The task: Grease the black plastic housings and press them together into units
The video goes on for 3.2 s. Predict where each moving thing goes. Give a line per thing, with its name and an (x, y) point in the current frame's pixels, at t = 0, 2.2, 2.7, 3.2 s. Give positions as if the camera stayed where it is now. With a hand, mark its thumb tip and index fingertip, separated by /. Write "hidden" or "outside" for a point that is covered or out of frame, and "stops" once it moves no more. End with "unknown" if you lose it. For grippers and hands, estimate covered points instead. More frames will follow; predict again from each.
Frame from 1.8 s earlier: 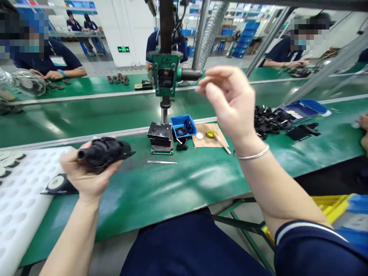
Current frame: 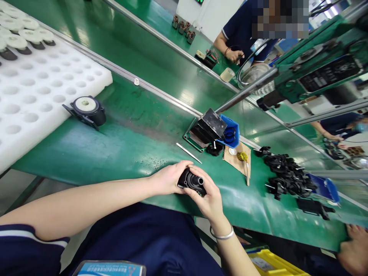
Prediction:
assembled black pump unit: (193, 181) (355, 231) (366, 222) (366, 222)
right hand: (186, 189)/(190, 170) (321, 216)/(321, 219) (323, 212)/(330, 219) (313, 191)/(325, 190)

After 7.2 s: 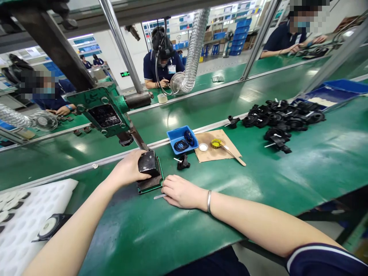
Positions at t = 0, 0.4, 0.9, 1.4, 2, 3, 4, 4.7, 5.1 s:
black housing with white impeller: (53, 227) (53, 227) (53, 227) (53, 227) (53, 227) hidden (137, 218) (144, 212) (142, 215)
black housing cover with white shaft: (182, 162) (182, 162) (182, 162) (182, 162) (182, 162) (174, 182) (166, 177) (144, 199) (144, 206)
metal tweezers: (164, 195) (164, 195) (164, 195) (164, 195) (183, 184) hidden (184, 186) stops
left hand: (149, 175)/(148, 155) (149, 175)/(149, 157) (149, 175)/(148, 155) (150, 176)/(144, 156) (116, 204)/(103, 171) (159, 222)/(140, 179) (144, 232)/(140, 192) (155, 224)/(145, 188) (156, 224)/(146, 189)
right hand: (164, 199)/(165, 194) (164, 199)/(165, 194) (164, 199)/(164, 194) (164, 199)/(164, 195) (182, 187)/(181, 186) (181, 189)/(178, 184) (163, 171)/(163, 168) (144, 196)/(143, 191) (148, 204)/(143, 197)

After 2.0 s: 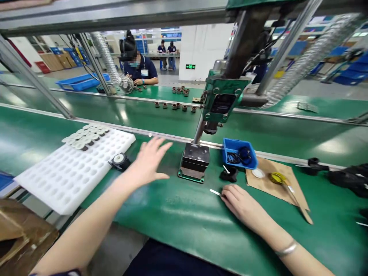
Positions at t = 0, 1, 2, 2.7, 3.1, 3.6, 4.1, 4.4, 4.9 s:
black housing with white impeller: (120, 162) hidden (181, 196) (188, 196) (186, 197) (185, 197) (185, 199) (186, 200) (188, 201)
black housing cover with white shaft: (229, 174) (231, 190) (230, 181) (197, 187) (194, 192) (193, 194) (194, 196) stops
metal tweezers: (223, 195) hidden (239, 202) stops
left hand: (168, 175)/(171, 144) (217, 216)/(202, 168) (184, 211)/(188, 177) (195, 212)/(193, 177) (195, 213)/(194, 179) (195, 212)/(195, 180) (194, 210)/(197, 191) (195, 211)/(198, 191) (195, 213)/(197, 191)
right hand: (223, 198)/(221, 196) (238, 202)/(236, 195) (236, 176)/(228, 172) (198, 184)/(197, 180) (198, 193)/(197, 185) (193, 199)/(195, 189) (194, 200)/(195, 190) (194, 199)/(195, 191) (201, 197)/(199, 186)

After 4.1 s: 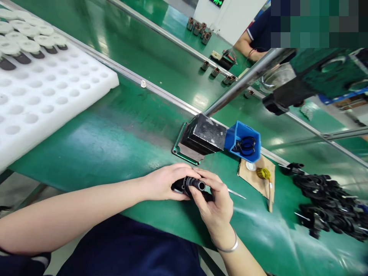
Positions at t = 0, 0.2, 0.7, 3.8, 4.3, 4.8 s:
black housing with white impeller: (183, 186) (184, 187) (185, 188) (229, 124) (233, 123) (237, 126)
black housing cover with white shaft: (194, 185) (195, 186) (196, 188) (243, 121) (244, 120) (249, 122)
left hand: (190, 198)/(199, 179) (190, 199)/(200, 180) (190, 201)/(199, 179) (231, 146)/(236, 112) (233, 145)/(237, 112) (239, 147)/(239, 114)
right hand: (192, 187)/(201, 180) (192, 187)/(200, 181) (207, 192)/(207, 177) unknown

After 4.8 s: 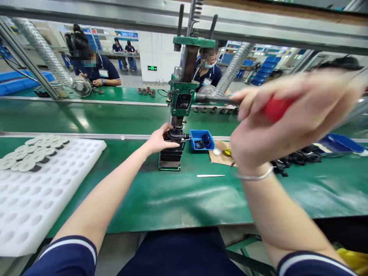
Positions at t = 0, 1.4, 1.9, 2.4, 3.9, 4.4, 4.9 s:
black housing with white impeller: (174, 137) (174, 137) (173, 138) (154, 168) (178, 189) stops
black housing cover with white shaft: (177, 133) (177, 133) (176, 133) (146, 168) (182, 185) stops
left hand: (178, 146)/(173, 132) (181, 145)/(175, 129) (181, 146)/(176, 129) (168, 187)/(166, 167) (181, 200)/(179, 175) stops

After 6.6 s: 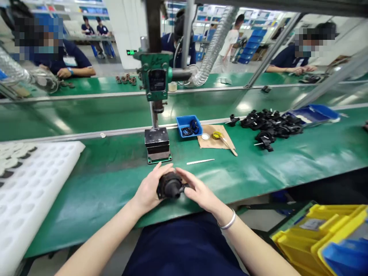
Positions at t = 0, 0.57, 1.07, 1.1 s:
black housing with white impeller: (170, 185) (180, 191) (180, 183) (176, 182)
black housing cover with white shaft: (174, 189) (187, 212) (181, 197) (172, 192)
left hand: (172, 190)/(171, 168) (186, 212)/(175, 172) (181, 181)/(172, 168) (179, 176)/(173, 169)
right hand: (184, 189)/(176, 169) (190, 215)/(184, 174) (193, 209)/(189, 165) (192, 213)/(190, 165)

